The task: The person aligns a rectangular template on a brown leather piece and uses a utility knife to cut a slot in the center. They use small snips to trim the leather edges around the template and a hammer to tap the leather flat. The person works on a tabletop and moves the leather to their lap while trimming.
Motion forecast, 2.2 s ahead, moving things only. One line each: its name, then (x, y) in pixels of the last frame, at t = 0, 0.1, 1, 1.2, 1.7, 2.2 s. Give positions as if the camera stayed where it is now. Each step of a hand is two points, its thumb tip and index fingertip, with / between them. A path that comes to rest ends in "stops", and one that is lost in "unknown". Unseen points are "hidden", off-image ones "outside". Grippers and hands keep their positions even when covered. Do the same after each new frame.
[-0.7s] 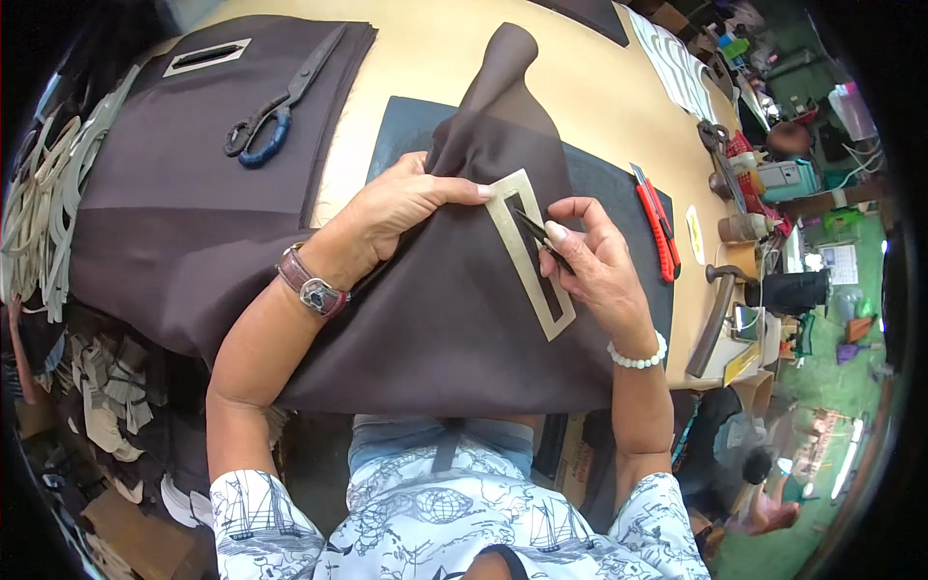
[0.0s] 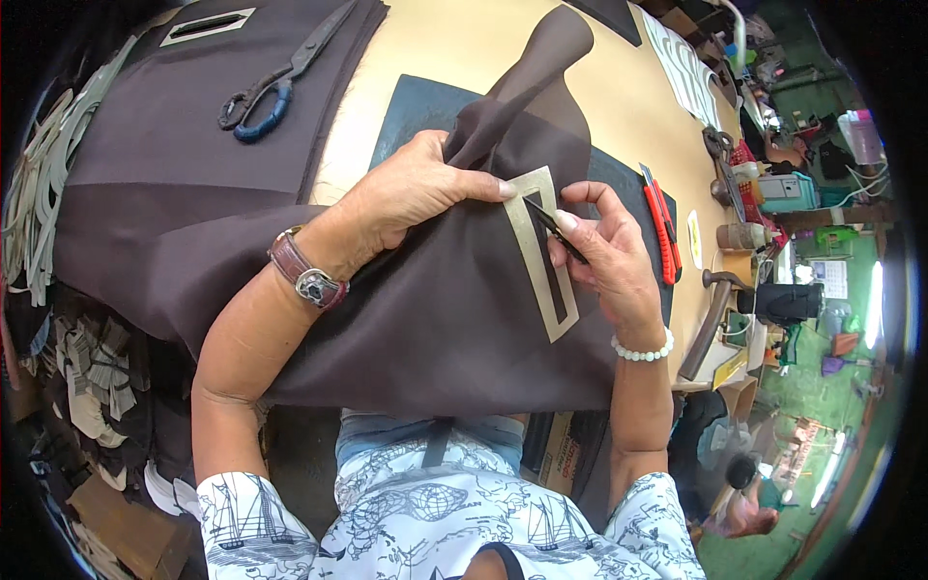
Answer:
dark brown leather piece: (464, 268) (464, 270) (473, 295) stops
beige rectangular slotted template: (542, 254) (541, 256) (548, 264) (549, 266) (552, 269) (550, 273)
small black snips: (552, 228) (551, 228) (537, 268) stops
left hand: (513, 188)/(498, 166) (512, 191)/(497, 169) (530, 208)/(525, 200) (527, 214)/(521, 195) (535, 213)/(526, 203) (534, 221)/(527, 209)
right hand: (560, 211)/(562, 199) (559, 214)/(561, 201) (555, 267)/(550, 268) (558, 264)/(555, 265) stops

